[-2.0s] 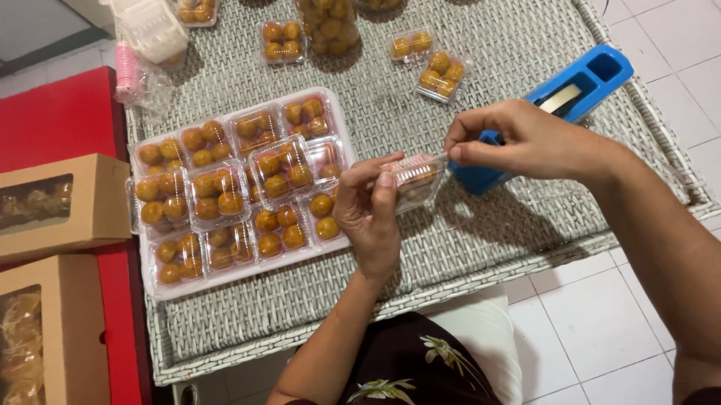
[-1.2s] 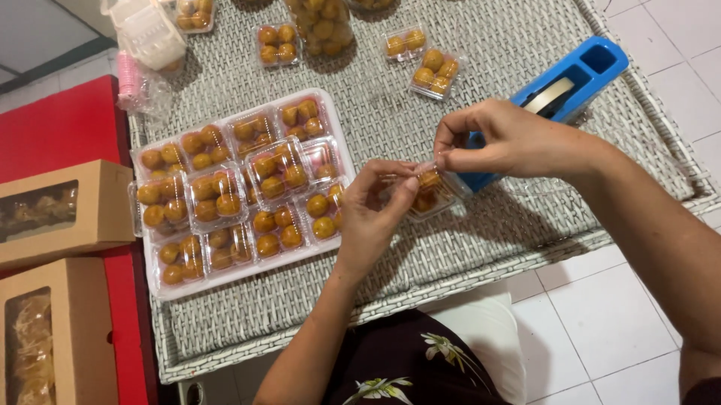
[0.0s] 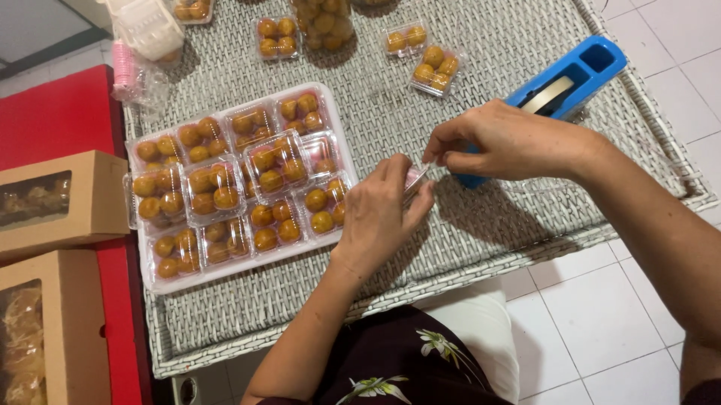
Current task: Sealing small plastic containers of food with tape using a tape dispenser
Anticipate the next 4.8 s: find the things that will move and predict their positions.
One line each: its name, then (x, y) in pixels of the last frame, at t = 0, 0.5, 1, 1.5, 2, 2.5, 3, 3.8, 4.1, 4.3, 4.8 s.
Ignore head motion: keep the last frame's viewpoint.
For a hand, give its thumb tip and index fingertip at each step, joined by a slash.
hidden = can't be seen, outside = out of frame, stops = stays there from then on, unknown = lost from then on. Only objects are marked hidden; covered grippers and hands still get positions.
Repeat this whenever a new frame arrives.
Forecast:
small clear plastic container of round pastries: (412, 183) (410, 179) (392, 183) (369, 196) (375, 197) (377, 195) (375, 193) stops
strip of clear tape: (427, 169) (446, 156) (417, 161) (396, 174) (396, 171) (406, 172) (411, 166) (408, 168) (411, 164) (414, 163) (378, 172)
left hand: (432, 190)/(411, 176) (429, 182)/(410, 172) (410, 191)/(394, 159) (379, 200)/(367, 173) (371, 195)/(368, 176) (365, 192)/(363, 175) (357, 189)/(358, 172) (355, 179)/(361, 172) (355, 184)/(360, 175) (358, 186)/(357, 172) (358, 188)/(355, 171)
right hand: (443, 160)/(444, 174) (454, 152)/(463, 164) (421, 159)/(426, 181) (409, 181)/(404, 187) (409, 183)/(395, 170) (418, 184)/(418, 177) (418, 172)/(412, 154) (411, 172)/(423, 169) (426, 177)/(413, 161) (435, 164)/(401, 131) (395, 190)/(386, 171)

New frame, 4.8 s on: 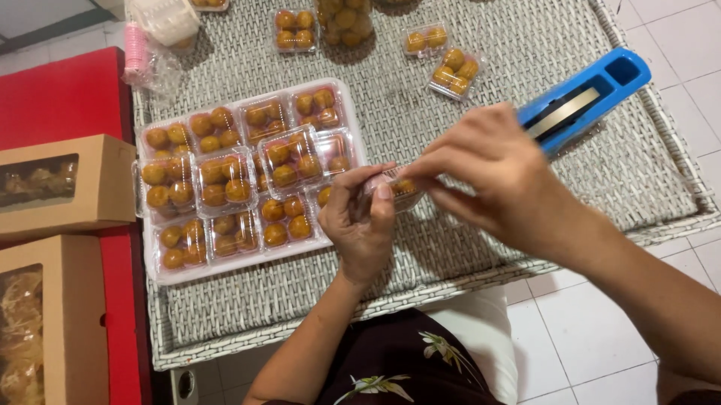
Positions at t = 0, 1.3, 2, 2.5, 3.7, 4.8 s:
small clear plastic container of round pastries: (400, 189) (399, 193) (397, 195) (402, 190) (412, 185) (428, 183)
strip of clear tape: (406, 174) (437, 179) (403, 184) (434, 176) (445, 168) (455, 166)
left hand: (382, 188)/(380, 172) (373, 199)/(368, 204) (374, 197)/(370, 199) (391, 193)/(390, 186) (389, 191)/(390, 186) (395, 179)/(397, 177)
right hand: (420, 193)/(415, 173) (449, 166)/(436, 159) (411, 189)/(419, 179) (448, 168)/(443, 167) (459, 165)/(452, 159) (472, 177)/(461, 170)

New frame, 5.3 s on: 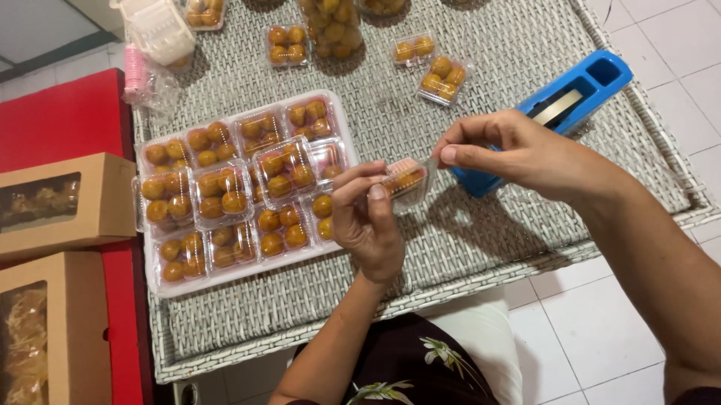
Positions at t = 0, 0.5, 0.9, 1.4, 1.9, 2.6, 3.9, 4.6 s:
small clear plastic container of round pastries: (403, 181) (413, 177) (429, 200) (424, 186) (419, 184) (411, 180) (384, 194) (386, 199)
strip of clear tape: (431, 162) (441, 155) (432, 169) (447, 170) (445, 170) (450, 160) (409, 166) (412, 177)
left hand: (374, 189)/(376, 185) (385, 187)/(384, 185) (412, 188)/(391, 161) (440, 194)/(424, 175) (434, 190)/(420, 168) (426, 184)/(413, 168) (378, 197)/(365, 181) (374, 196)/(366, 189)
right hand: (442, 157)/(434, 171) (452, 148)/(444, 130) (440, 165)/(436, 140) (446, 163)/(429, 144) (460, 166)/(452, 156) (472, 157)/(471, 158) (423, 173)/(421, 164) (423, 185)/(430, 181)

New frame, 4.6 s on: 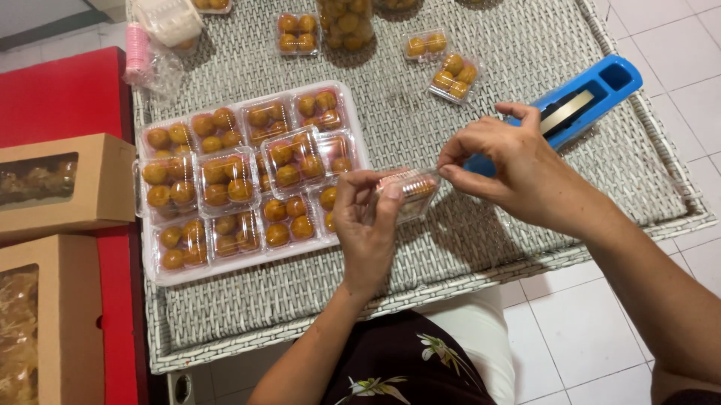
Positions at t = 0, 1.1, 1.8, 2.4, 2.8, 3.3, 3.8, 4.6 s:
small clear plastic container of round pastries: (406, 192) (407, 192) (406, 198) (411, 192) (412, 194) (407, 192) (414, 191) (427, 215)
strip of clear tape: (431, 171) (438, 168) (437, 168) (435, 168) (415, 180) (421, 179) (440, 170) (440, 192)
left hand: (394, 189)/(385, 181) (384, 197)/(381, 185) (384, 205)/(387, 185) (384, 201)/(389, 188) (385, 200)/(395, 184) (384, 200)/(391, 189) (377, 196)/(388, 186) (427, 218)/(396, 174)
right hand: (443, 180)/(450, 176) (450, 178)/(440, 148) (396, 200)/(402, 193) (446, 173)/(442, 162) (426, 194)/(430, 181) (430, 193)/(420, 175) (449, 166)/(434, 176) (439, 185)/(450, 200)

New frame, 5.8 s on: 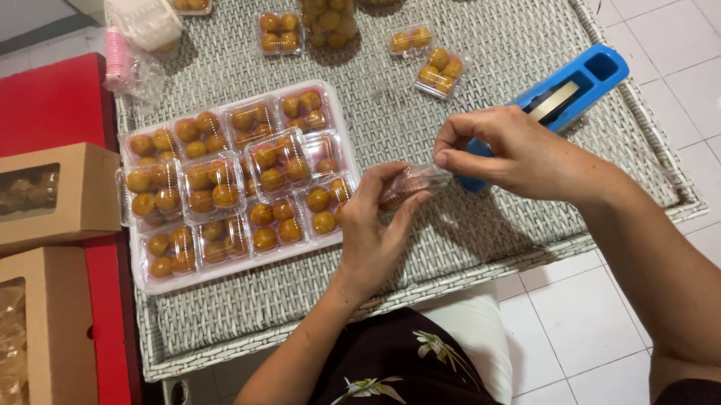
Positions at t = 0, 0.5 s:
strip of clear tape: (436, 170) (421, 169)
right hand: (436, 160)/(446, 172) (430, 173)/(430, 173)

